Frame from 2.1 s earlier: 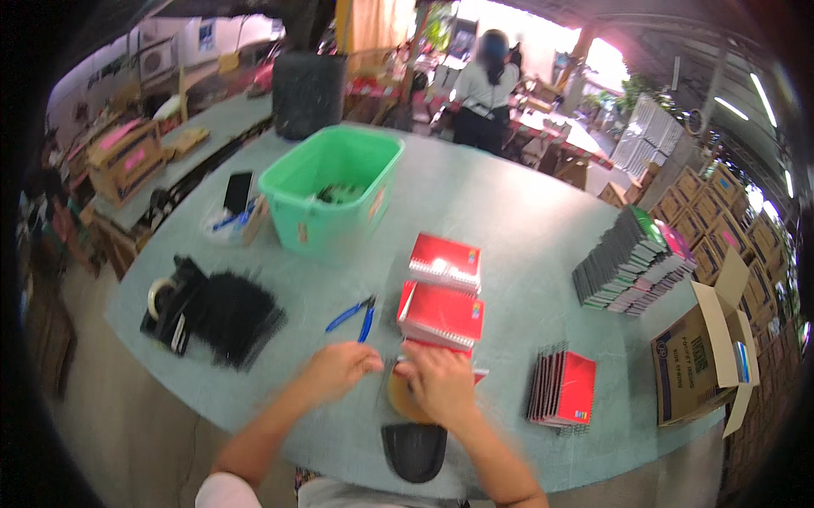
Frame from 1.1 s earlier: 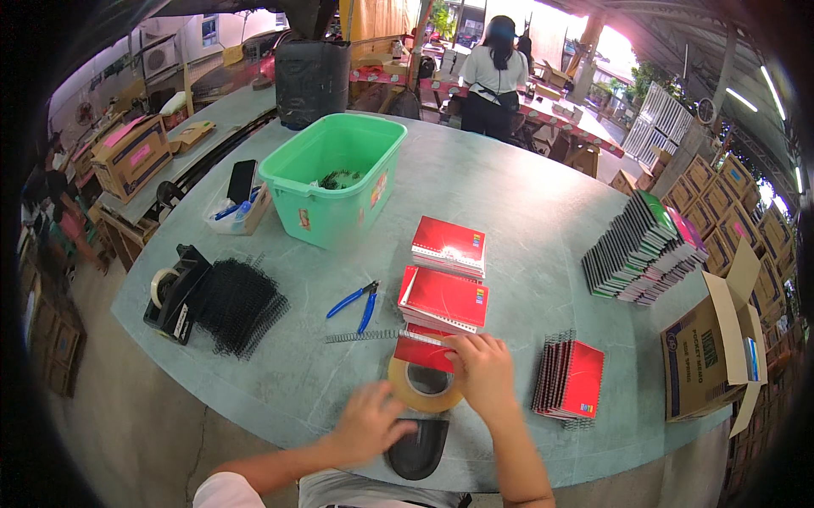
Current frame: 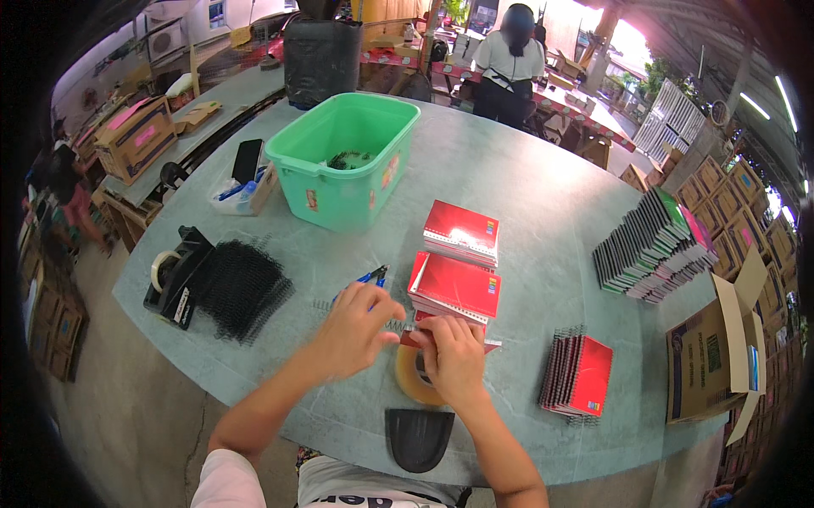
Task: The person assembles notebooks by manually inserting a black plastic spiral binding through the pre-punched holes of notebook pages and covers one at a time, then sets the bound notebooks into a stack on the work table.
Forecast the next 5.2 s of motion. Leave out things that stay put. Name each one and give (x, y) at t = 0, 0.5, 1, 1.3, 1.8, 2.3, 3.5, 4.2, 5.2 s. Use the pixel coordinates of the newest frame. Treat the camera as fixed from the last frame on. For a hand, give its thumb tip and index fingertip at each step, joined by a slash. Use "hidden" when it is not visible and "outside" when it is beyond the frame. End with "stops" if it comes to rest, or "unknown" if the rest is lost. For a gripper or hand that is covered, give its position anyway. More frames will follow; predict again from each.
red notebook: (443, 342) (438, 339) (451, 343) (455, 350) (440, 343) (460, 345) (461, 355) (458, 351) (450, 350)
black rubber pad: (418, 438) (417, 445) (398, 381) (410, 352) (426, 448) (430, 335) (424, 447) stops
black spiral binding coil: (371, 317) (378, 312) (386, 320) (366, 318) (392, 323) hidden (411, 339) (413, 327) (435, 337)
left hand: (400, 342)/(395, 323) (410, 446)/(413, 412) (389, 372)/(414, 345) (389, 343)/(411, 312) (428, 435)/(449, 417) (412, 353)/(437, 323) (445, 361)/(456, 347) (456, 358)/(460, 339) (443, 362)/(442, 340)
right hand: (415, 335)/(426, 322) (425, 332)/(429, 323) (474, 347)/(474, 337) (461, 350)/(461, 340) (459, 349)/(459, 337) (457, 353)/(458, 340) (458, 360)/(458, 344) (463, 359)/(466, 342) (458, 359)/(461, 346)

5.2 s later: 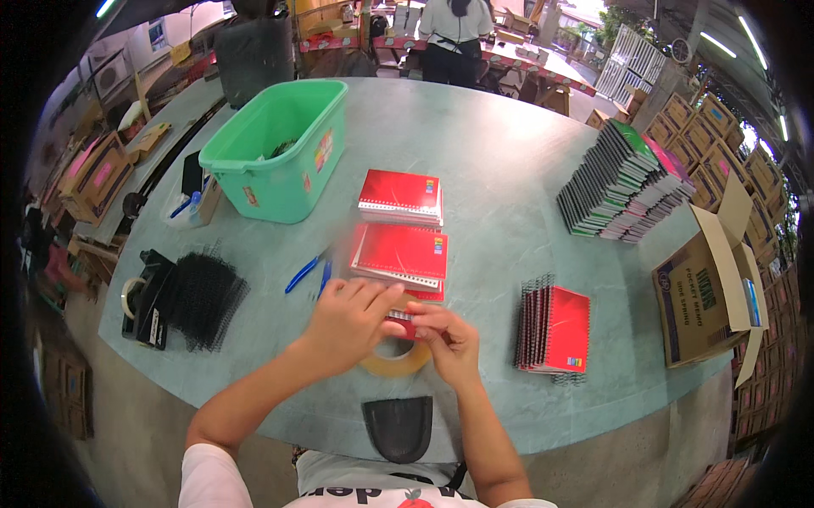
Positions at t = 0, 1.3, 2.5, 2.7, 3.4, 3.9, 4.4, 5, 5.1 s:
red notebook: (402, 323) (413, 313) (394, 305) (384, 304) (415, 310) (548, 305) (563, 324) stops
red notebook: (401, 254) (401, 254) (401, 254) (401, 254) (401, 254) (401, 254) (401, 254) (417, 295) (407, 302)
black spiral binding coil: (382, 311) (400, 298) (390, 296) (386, 296) (407, 309) (582, 310) (585, 326) (590, 331) (590, 331)
left hand: (395, 336)/(389, 313) (403, 310)/(399, 293) (437, 322)/(441, 304) (444, 323)/(446, 309) (421, 323)/(423, 305) (443, 367)/(450, 338) (384, 341)/(387, 323) (372, 310)/(379, 288) (365, 313)/(369, 294)
right hand: (413, 331)/(413, 317) (432, 308)/(426, 297) (437, 315)/(432, 308) (439, 317)/(434, 308) (436, 322)/(438, 308) (564, 327)/(578, 293) (581, 352)/(586, 325) (443, 314)/(448, 288) (431, 316)/(434, 299)

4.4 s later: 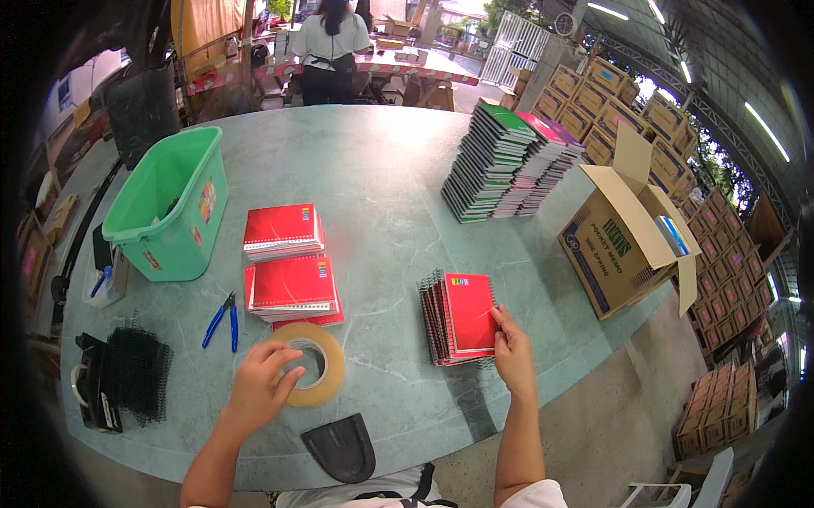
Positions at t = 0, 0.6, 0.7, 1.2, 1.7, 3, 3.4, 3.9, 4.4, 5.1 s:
red notebook: (291, 283) (313, 322) (306, 330) (296, 344) (306, 347) (289, 340) (289, 341) (297, 339) (307, 335) (320, 339)
black rubber pad: (340, 448) (340, 448) (340, 448) (340, 448) (340, 448) (340, 448) (340, 448) (340, 448) (244, 369) (249, 336)
black spiral binding coil: hidden hidden hidden hidden hidden (242, 350) (239, 348) (220, 347) (233, 337) hidden
left hand: (297, 372)/(295, 354) (279, 345)/(278, 323) (273, 350)/(271, 331) (298, 360)/(291, 346) (228, 367)/(218, 350) (249, 349)/(249, 351) (249, 347)/(244, 343) (295, 394)/(282, 377) (236, 362)/(231, 339) (243, 333)/(250, 304)
right hand: (498, 333)/(495, 307) (344, 333)/(341, 308) (334, 337)/(332, 321) (316, 356)/(317, 340) (306, 357)/(299, 345) (277, 345)/(270, 335) (277, 346)/(268, 337) (266, 346)/(262, 332) (323, 339)/(318, 324) (326, 345)/(319, 332)

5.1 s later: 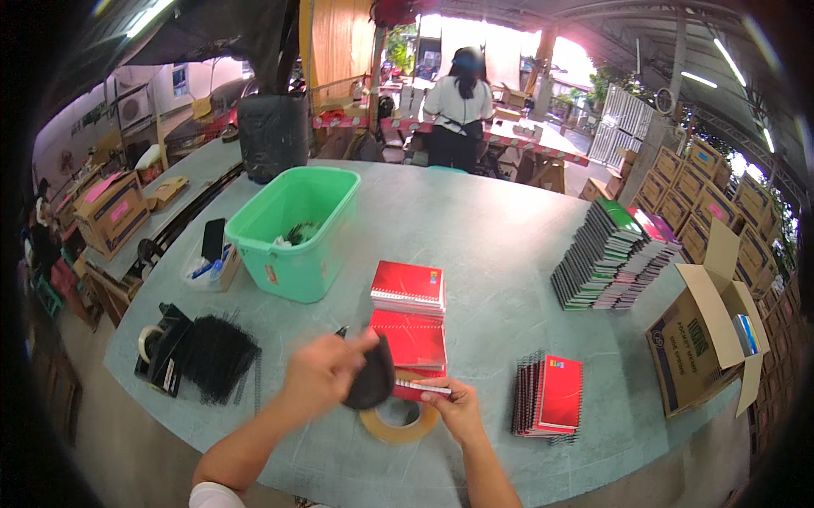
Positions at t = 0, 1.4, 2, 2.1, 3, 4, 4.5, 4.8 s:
red notebook: (420, 389) (398, 382) (391, 379) (392, 378) (453, 385) (559, 395) stops
red notebook: (411, 340) (411, 340) (411, 340) (411, 340) (411, 340) (431, 359) (394, 385) (393, 383)
black rubber pad: (370, 371) (406, 482) stops
black spiral binding coil: hidden (392, 379) (389, 375) (389, 375) (447, 385) (541, 393) stops
black spiral binding coil: (258, 381) (258, 381) (258, 381) (258, 381) (258, 381) (258, 381) (257, 366) (250, 401)
left hand: (360, 367)/(376, 345) (437, 401)/(442, 386) (440, 405)/(445, 392) (440, 405)/(446, 392) (443, 395)/(446, 376) (398, 387)/(401, 371) (266, 371)/(256, 369) (292, 376)/(289, 353)
right hand: (423, 395)/(421, 382) (430, 397)/(425, 388) (433, 398)/(426, 383) (432, 399)/(426, 383) (471, 404)/(465, 381) (475, 396)/(483, 374) (400, 386)/(400, 375) (385, 381)/(382, 368)

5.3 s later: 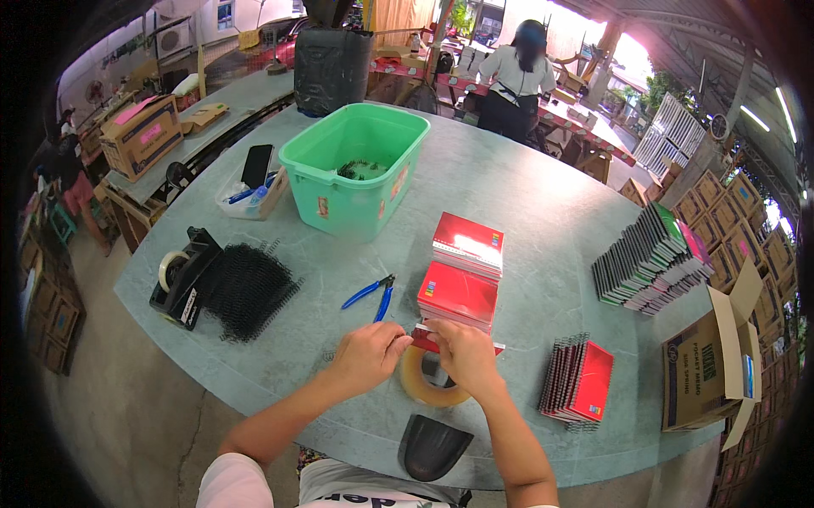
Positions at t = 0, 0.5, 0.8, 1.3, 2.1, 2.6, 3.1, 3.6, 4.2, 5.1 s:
red notebook: (445, 342) (444, 342) (444, 346) (452, 348) (461, 352) (466, 351) (468, 358) (446, 345) (460, 347) (454, 350)
black rubber pad: (434, 446) (434, 446) (434, 446) (434, 446) (423, 358) (447, 365) (461, 363) (458, 433) stops
black spiral binding coil: (362, 347) (387, 329) (387, 324) (399, 314) (400, 309) (438, 324) (433, 327) (429, 330) (422, 333) (450, 340)
left hand: (408, 342)/(399, 338) (402, 335)/(401, 319) (397, 334)/(396, 321) (421, 379)/(412, 357) (403, 342)/(433, 322) (429, 353)/(455, 332) (446, 347)/(470, 324) (457, 422)/(458, 407) (454, 353)/(460, 345) (450, 357)/(454, 336)
right hand: (439, 340)/(429, 325) (431, 337)/(427, 319) (423, 332)/(430, 322) (433, 336)/(435, 320) (465, 360)/(466, 344) (465, 359)/(464, 344) (457, 363)/(456, 346) (462, 358)/(464, 345) stops

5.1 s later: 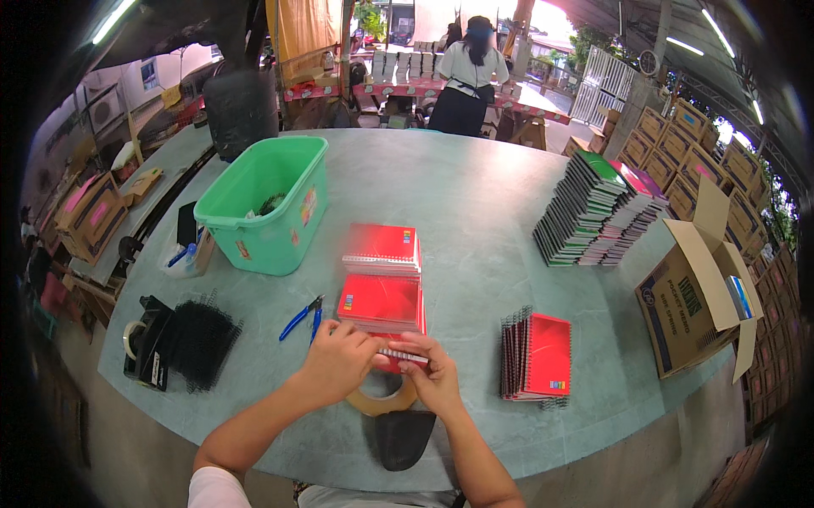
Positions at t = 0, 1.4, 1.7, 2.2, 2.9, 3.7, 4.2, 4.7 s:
red notebook: (388, 357) (370, 353) (397, 359) (506, 347) (550, 354) stops
red notebook: (379, 300) (379, 300) (379, 300) (379, 300) (379, 300) (383, 305) (406, 339) (371, 349)
black spiral binding coil: (375, 348) (366, 345) (376, 351) (525, 362) (575, 356) (570, 362) stops
left hand: (381, 365)/(379, 344) (426, 373)/(430, 362) (415, 363)/(423, 340) (480, 400)/(508, 362) (439, 399)/(450, 381) (350, 332)/(355, 316) (323, 358)/(321, 352) (247, 333)/(236, 318)
right hand: (399, 361)/(397, 345) (418, 366)/(420, 359) (423, 365)/(420, 355) (535, 358)/(529, 327) (569, 353)/(578, 333) (429, 350)/(427, 331) (417, 337)/(416, 324) (372, 349)/(374, 335)

